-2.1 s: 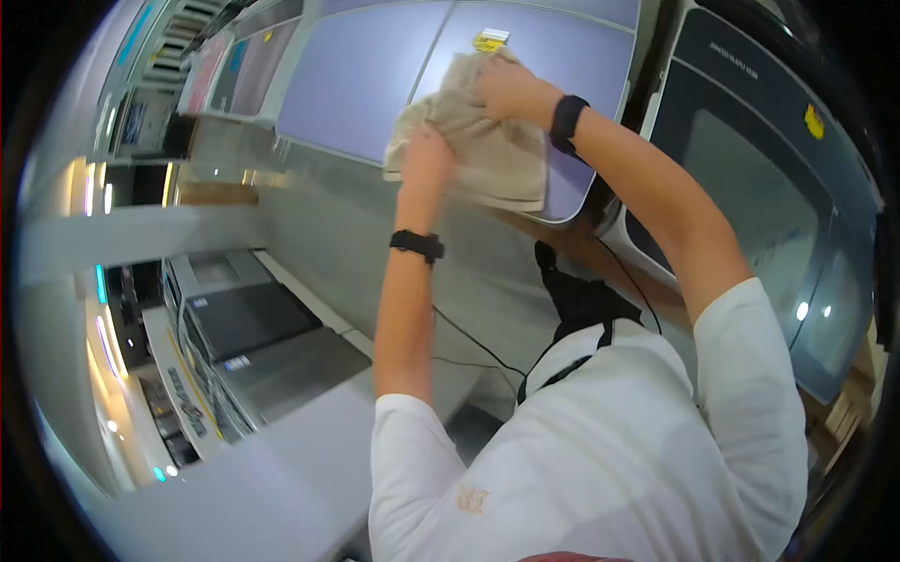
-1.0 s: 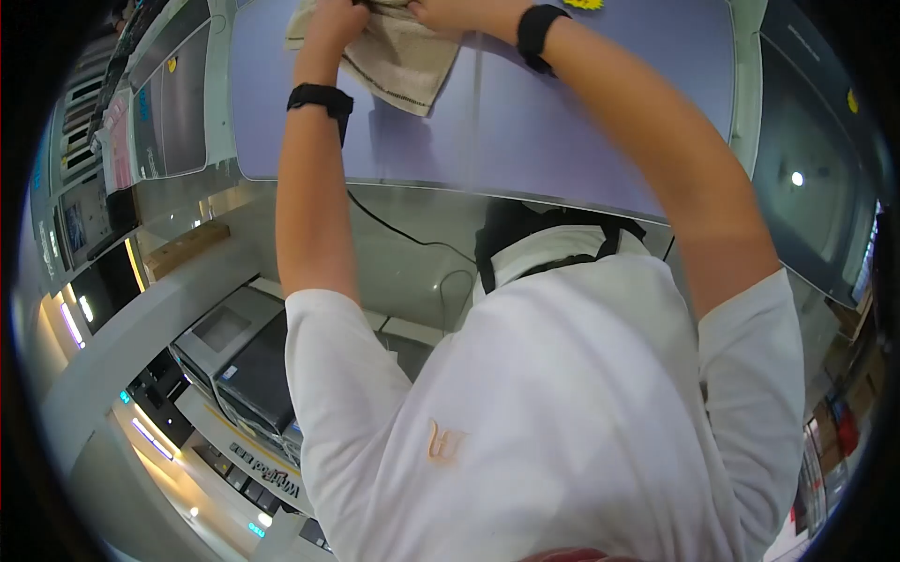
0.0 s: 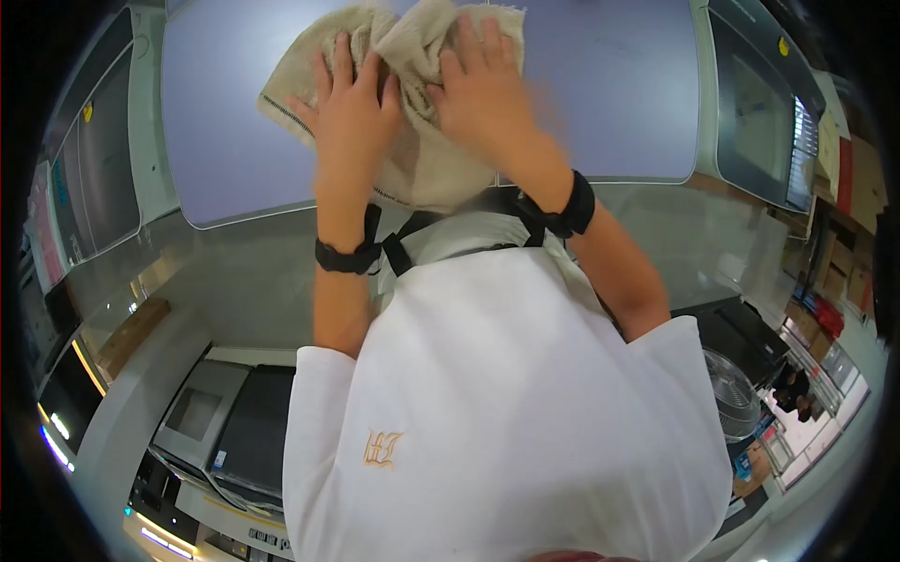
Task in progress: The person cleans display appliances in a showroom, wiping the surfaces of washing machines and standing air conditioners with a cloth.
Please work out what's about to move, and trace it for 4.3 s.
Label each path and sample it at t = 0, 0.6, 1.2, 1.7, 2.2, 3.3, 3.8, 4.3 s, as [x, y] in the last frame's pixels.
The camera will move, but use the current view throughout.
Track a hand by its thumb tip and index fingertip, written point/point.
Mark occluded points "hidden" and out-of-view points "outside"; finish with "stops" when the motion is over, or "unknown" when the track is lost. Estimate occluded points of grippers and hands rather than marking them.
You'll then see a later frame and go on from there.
beige cleaning cloth: [408, 98] [533, 106] [574, 115] [621, 125] [482, 134] [257, 183] [267, 168] [287, 108]
left hand: [392, 82]/[375, 50] [514, 121]/[517, 73] [527, 118]/[509, 74] [591, 155]/[583, 109] [457, 156]/[427, 121] [233, 204]/[200, 194] [281, 207]/[238, 196] [303, 131]/[273, 116]
right hand: [438, 89]/[447, 50] [600, 103]/[593, 78] [636, 131]/[628, 105] [669, 146]/[664, 120] [535, 172]/[520, 148] [329, 163]/[288, 134] [355, 132]/[317, 102] [329, 106]/[340, 78]

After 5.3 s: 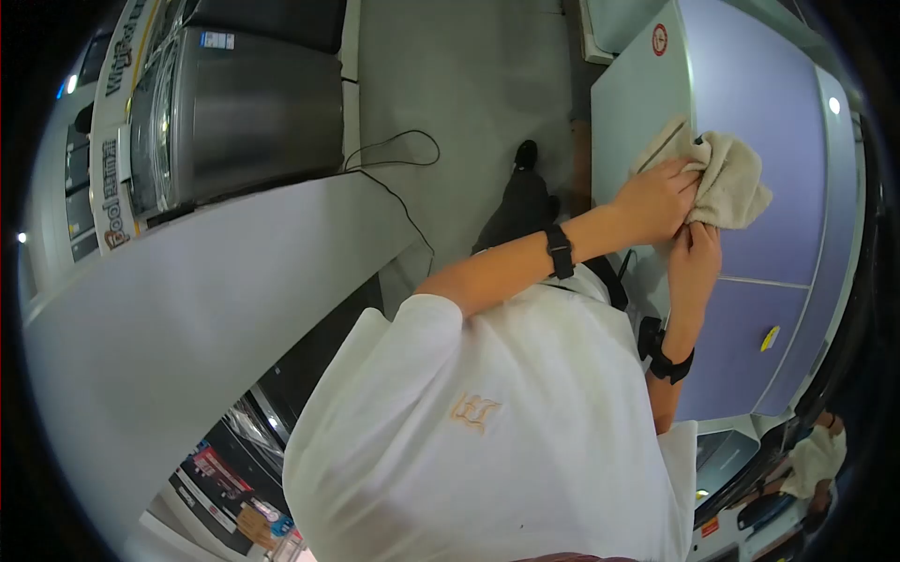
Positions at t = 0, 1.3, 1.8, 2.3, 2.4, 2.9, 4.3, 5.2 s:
beige cleaning cloth: [714, 176] [158, 106] [164, 97] [172, 102] [170, 102] [165, 112] [150, 160] [161, 97]
left hand: [692, 206]/[703, 181] [145, 128]/[125, 141] [163, 103]/[151, 115] [155, 125]/[151, 135] [155, 123]/[150, 132] [151, 139]/[150, 142] [154, 167]/[148, 171] [161, 98]/[153, 96]
right hand: [687, 224]/[689, 221] [163, 84]/[157, 84] [158, 85]/[152, 88] [152, 103]/[154, 104] [155, 98]/[157, 100] [149, 118]/[151, 119] [152, 140]/[152, 135] [161, 69]/[161, 65]

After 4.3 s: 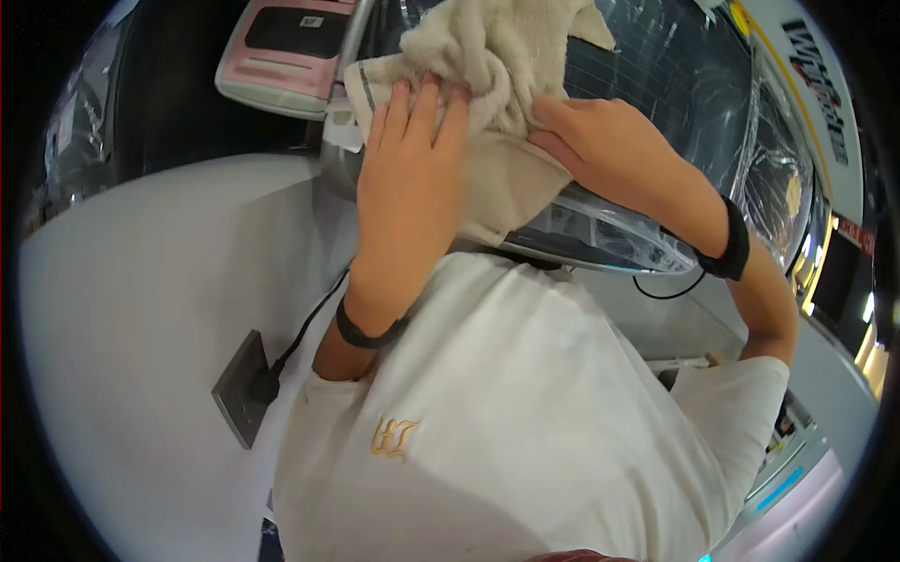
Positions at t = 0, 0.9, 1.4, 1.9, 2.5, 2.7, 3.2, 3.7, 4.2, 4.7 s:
beige cleaning cloth: [492, 98] [631, 168] [645, 191] [688, 338] [645, 432] [650, 438] [637, 481] [610, 510] [594, 520] [567, 522]
left hand: [449, 141]/[459, 89] [618, 198]/[649, 174] [641, 245]/[647, 229] [687, 356]/[689, 347] [657, 438]/[652, 436] [660, 445]/[656, 443] [649, 480]/[643, 480] [611, 507]/[606, 505] [602, 519]/[601, 515] [574, 515]/[573, 523]
right hand: [543, 136]/[558, 127] [683, 201]/[692, 202] [660, 229]/[666, 220] [669, 353]/[666, 350] [636, 429]/[636, 424] [641, 435]/[642, 431] [632, 480]/[629, 482] [608, 514]/[604, 516] [585, 525]/[582, 526] [563, 515]/[561, 520]

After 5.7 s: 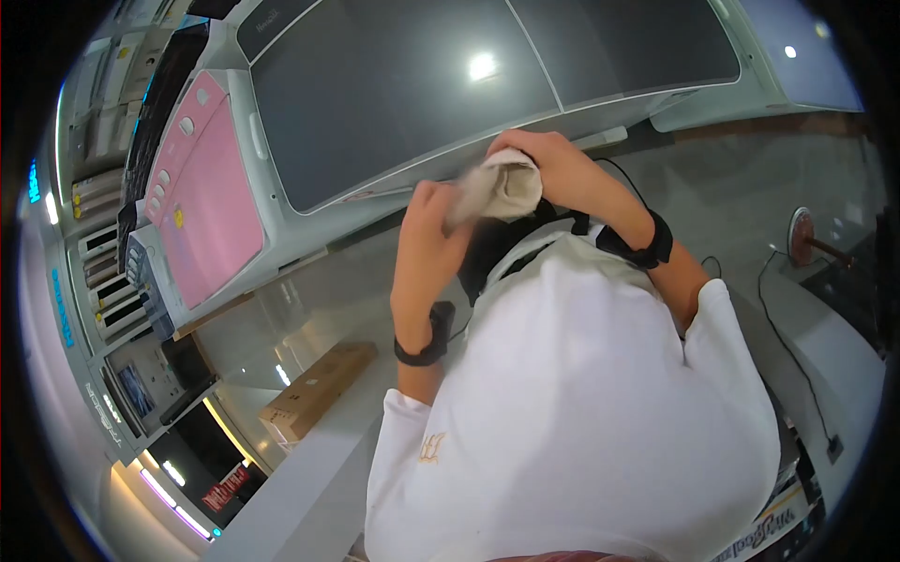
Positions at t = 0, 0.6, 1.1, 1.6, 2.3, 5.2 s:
beige cleaning cloth: [502, 187] [463, 217] [449, 74] [454, 73] [463, 81] hidden
left hand: [464, 217]/[456, 199] [376, 230]/[351, 210] [363, 77]/[335, 58] [444, 89]/[425, 56] [455, 80]/[431, 51] unknown
right hand: [506, 175]/[501, 158] [557, 194]/[563, 172] [516, 11]/outside [493, 67]/[486, 28] [510, 61]/[495, 29] unknown

